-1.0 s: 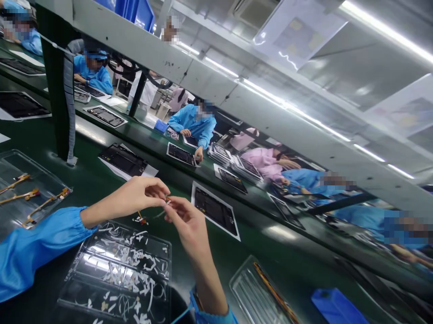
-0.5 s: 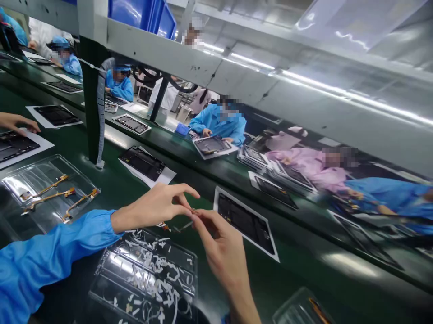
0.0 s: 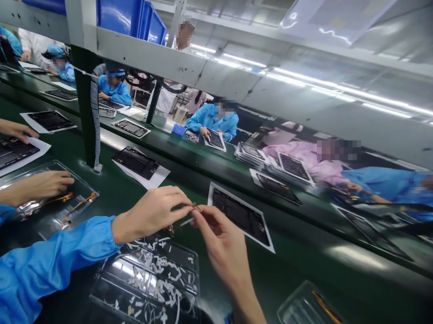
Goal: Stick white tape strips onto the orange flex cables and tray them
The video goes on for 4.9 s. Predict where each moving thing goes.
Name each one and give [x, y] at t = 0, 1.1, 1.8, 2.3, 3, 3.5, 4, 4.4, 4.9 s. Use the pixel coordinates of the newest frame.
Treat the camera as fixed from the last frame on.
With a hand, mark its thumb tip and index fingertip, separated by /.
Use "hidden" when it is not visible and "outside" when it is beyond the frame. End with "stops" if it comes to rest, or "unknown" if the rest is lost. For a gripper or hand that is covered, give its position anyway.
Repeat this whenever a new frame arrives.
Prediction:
orange flex cable: [191, 213] [193, 214] [187, 219] [185, 221] [189, 218] [190, 212] [192, 213] [190, 212] [186, 214]
white tape strip: [187, 221] [189, 226] [184, 227] [181, 233] [189, 232] [193, 229] stops
left hand: [191, 209]/[191, 209] [185, 205]/[186, 204] [186, 207]/[187, 208] [179, 213]/[178, 214] [175, 201]/[183, 206] [182, 200]/[183, 203] [190, 207]/[189, 204] [187, 209]/[185, 208] [181, 208]/[178, 210]
right hand: [193, 213]/[190, 213] [193, 212]/[192, 215] [190, 213]/[187, 216] [187, 216]/[182, 223] [191, 213]/[186, 217] [190, 214]/[187, 215] [192, 212]/[186, 212] [191, 212]/[183, 214] [188, 214]/[180, 220]

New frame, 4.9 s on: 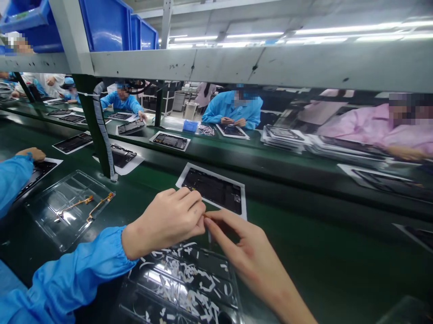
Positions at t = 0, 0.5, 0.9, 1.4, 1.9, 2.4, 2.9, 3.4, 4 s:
orange flex cable: [204, 217] [202, 217] [199, 205] [205, 216] [206, 218] [204, 214] [232, 218] [212, 223] [212, 228]
white tape strip: [211, 232] [210, 233] [204, 213] [204, 205] [201, 203] [198, 202] [195, 193] hidden hidden
left hand: [198, 210]/[195, 213] [190, 198]/[198, 195] [191, 191]/[192, 201] [202, 208]/[200, 206] [202, 215]/[204, 214] [189, 202]/[187, 207] [181, 193]/[184, 196] [209, 227]/[207, 230] [208, 229]/[208, 232]
right hand: [206, 217]/[199, 224] [206, 216]/[200, 223] [203, 218]/[197, 221] [202, 216]/[199, 225] [204, 220]/[197, 222] [208, 221]/[199, 218] [242, 216]/[236, 196] [219, 230]/[206, 210] [219, 224]/[216, 232]

